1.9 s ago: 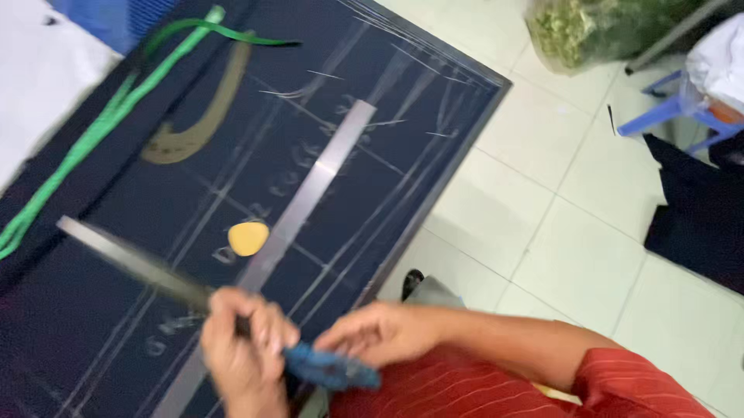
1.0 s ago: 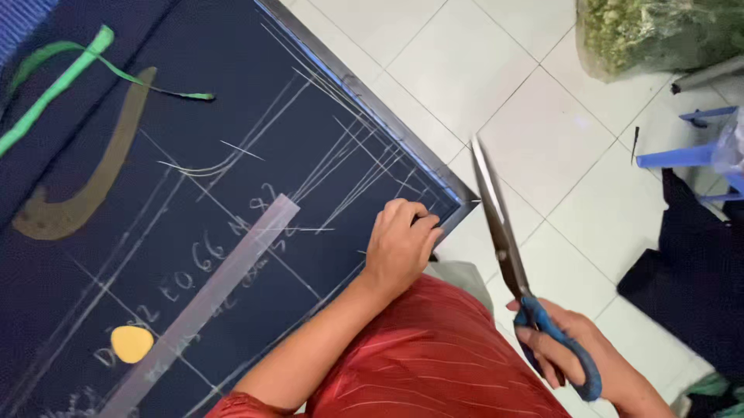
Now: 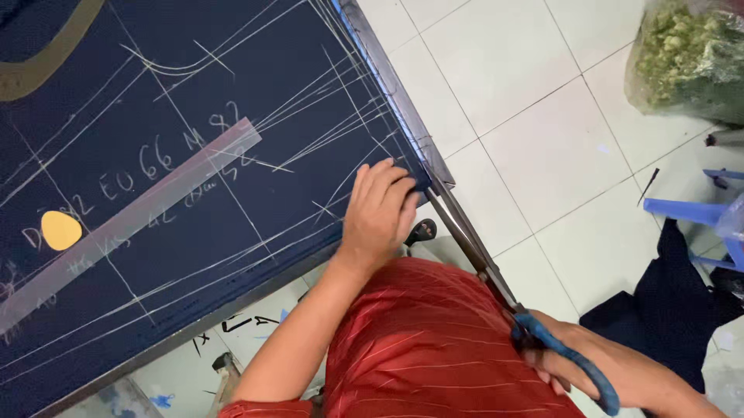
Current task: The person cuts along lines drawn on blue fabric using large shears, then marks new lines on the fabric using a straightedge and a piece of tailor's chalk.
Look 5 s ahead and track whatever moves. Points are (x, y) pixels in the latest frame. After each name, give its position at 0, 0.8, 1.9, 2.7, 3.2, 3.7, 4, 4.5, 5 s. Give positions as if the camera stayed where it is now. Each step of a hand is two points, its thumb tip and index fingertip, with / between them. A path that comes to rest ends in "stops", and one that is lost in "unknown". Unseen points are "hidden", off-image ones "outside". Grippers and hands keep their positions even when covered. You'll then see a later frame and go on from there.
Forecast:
large shears with blue handles: (502, 293) (481, 271) (480, 267) (468, 251) (451, 229) (439, 202) (439, 201) (430, 181) (423, 176)
left hand: (415, 198)/(413, 193) (415, 192)/(421, 186) (413, 190)/(422, 185) (411, 191)/(420, 186) (411, 192)/(417, 188) (408, 194)/(415, 188) (404, 193)/(412, 189) stops
right hand: (522, 353)/(533, 368) (490, 327)/(486, 316) (495, 325)/(494, 320) (484, 308)/(490, 305) (467, 282)/(473, 283) (451, 260)/(461, 258) (455, 260)/(442, 249) (455, 245)/(447, 237) (442, 232)/(445, 233)

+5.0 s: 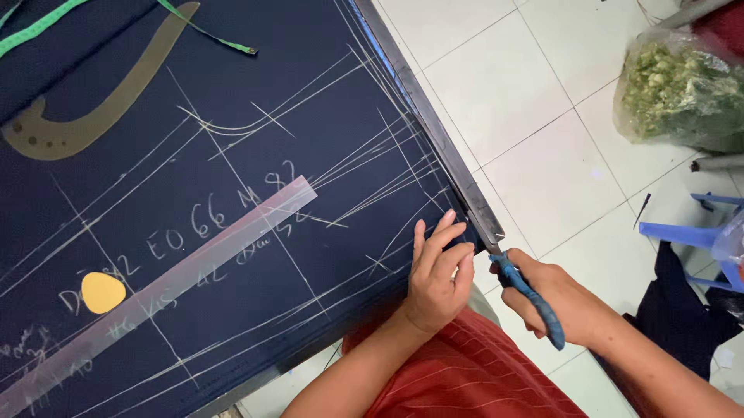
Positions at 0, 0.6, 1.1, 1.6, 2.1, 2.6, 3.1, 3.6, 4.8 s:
large shears with blue handles: (482, 232) (475, 206) (471, 196) (454, 162) (439, 145) (432, 137) (424, 138) (463, 163) (179, 281)
green measuring tape: (41, 26) (41, 26) (41, 26) (41, 26) (41, 26) (41, 26) (41, 26) hidden outside
translucent French curve ruler: (116, 104) (116, 104) (116, 104) (116, 104) (116, 104) (116, 104) (116, 104) (116, 104) (119, 124)
left hand: (462, 250)/(473, 247) (462, 252)/(471, 250) (426, 186)/(429, 172) (366, 91)/(340, 49) (370, 94)/(349, 49) (369, 94)/(349, 49) (367, 90)/(350, 47) (380, 152)/(356, 114) outside
right hand: (508, 290)/(509, 290) (507, 271)/(512, 269) (509, 258)/(508, 255) (511, 242)/(503, 230) (476, 217)/(476, 215) (476, 210)/(464, 206) (477, 204)/(466, 201) (493, 222)/(516, 221) (137, 129)/(111, 90)

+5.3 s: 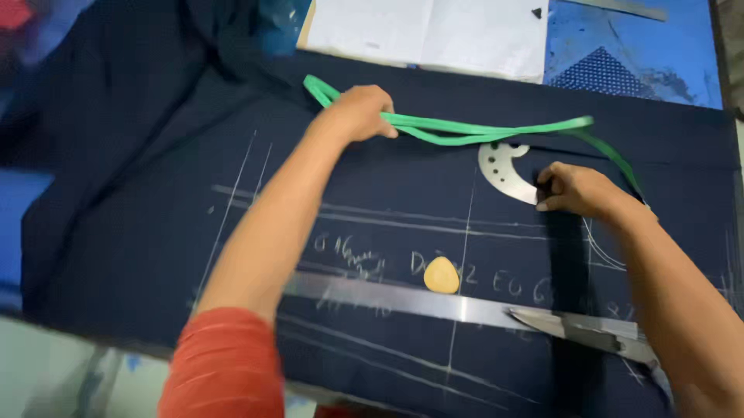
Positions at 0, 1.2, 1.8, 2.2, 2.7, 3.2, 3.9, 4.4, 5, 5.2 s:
large shears with blue handles: (604, 341) (604, 341) (604, 341) (604, 341) (604, 341) (604, 341) (646, 343) (690, 342) outside outside
green measuring tape: (448, 130) outside outside outside outside hidden hidden hidden hidden hidden
translucent French curve ruler: (535, 196) outside outside outside outside hidden hidden hidden hidden hidden
left hand: (395, 138)/(394, 118) outside outside outside outside (314, 312)/(326, 291) (384, 317)/(381, 269) (583, 293)/(582, 280) outside outside
right hand: (544, 215)/(543, 184) outside outside outside (3, 218)/(7, 222) (426, 347)/(427, 339) (696, 392)/(688, 337) (710, 404)/(670, 342) outside outside

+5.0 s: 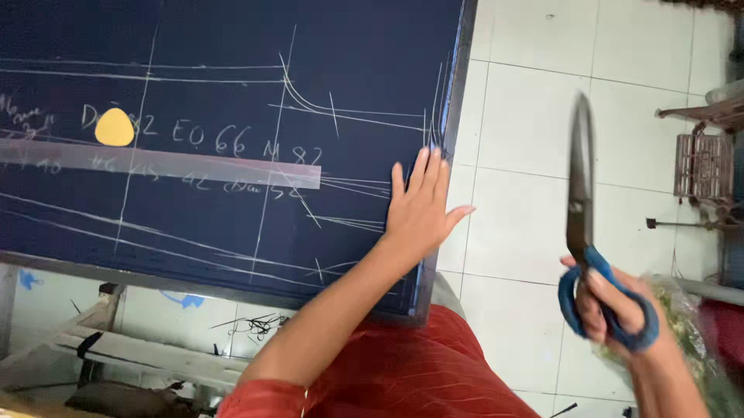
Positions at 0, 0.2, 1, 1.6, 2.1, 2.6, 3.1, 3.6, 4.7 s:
large shears with blue handles: (581, 226) (585, 270) (531, 287) (546, 307) (511, 307) (478, 306) (475, 320) (434, 312) (327, 319)
left hand: (472, 209)/(444, 160) (501, 158)/(475, 113) (419, 252)/(381, 220) (408, 329)/(410, 323) (393, 316)/(402, 311) (398, 312)/(405, 312) (395, 312)/(401, 311) (395, 315)/(404, 318) (386, 322)/(385, 340)
right hand: (582, 277)/(561, 270) (603, 325)/(567, 300) (569, 330)/(537, 306) (630, 340)/(626, 339) (568, 316)/(578, 319) (540, 312)/(528, 319) (519, 323)/(527, 338) (504, 332)/(498, 343) (390, 341)/(381, 323)

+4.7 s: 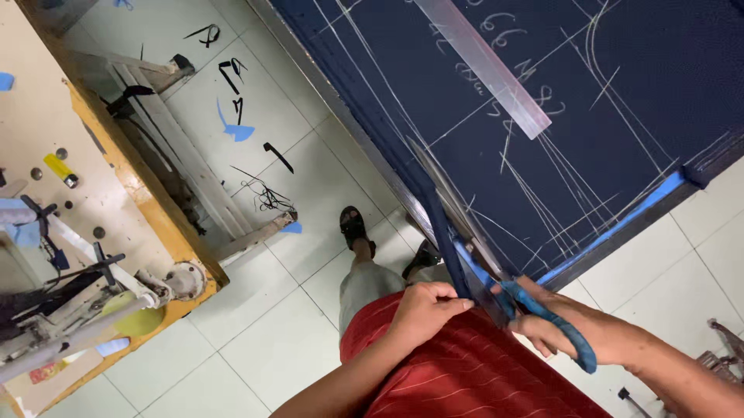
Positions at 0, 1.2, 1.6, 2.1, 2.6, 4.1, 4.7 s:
large shears with blue handles: (491, 262) (456, 226) (428, 180) (414, 147) (406, 127) (336, 19) outside
left hand: (472, 301)/(457, 314) (367, 125)/(363, 99) (356, 120)/(361, 111) (351, 113)/(359, 107) (350, 110)/(358, 107) (288, 2)/outside outside
right hand: (502, 324)/(483, 300) (477, 286)/(466, 277) (432, 238)/(424, 229) (422, 201)/(418, 200) (410, 171)/(413, 171) (338, 68)/(347, 70) (303, 4)/(307, 12)

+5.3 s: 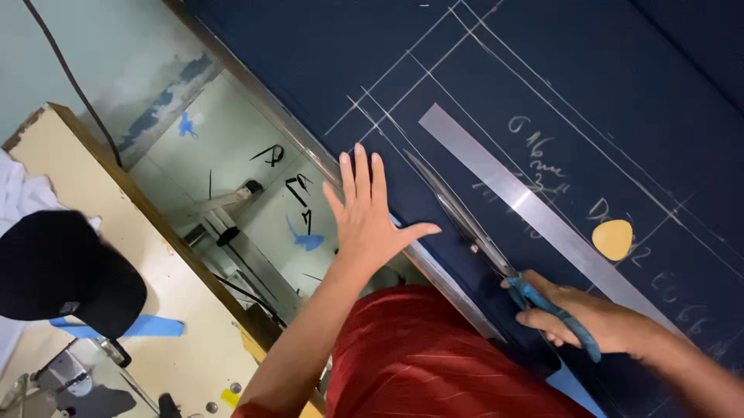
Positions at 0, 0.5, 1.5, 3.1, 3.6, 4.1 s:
large shears with blue handles: (493, 254) (474, 228) (457, 193) hidden hidden hidden
left hand: (440, 229)/(375, 152) (442, 232)/(376, 153) (415, 178)/(349, 110) (422, 170)/(387, 130) (422, 168)/(387, 129) (425, 174)/(388, 129)
right hand: (516, 319)/(499, 298) (499, 292)/(480, 269) (485, 242)/(470, 229) unknown

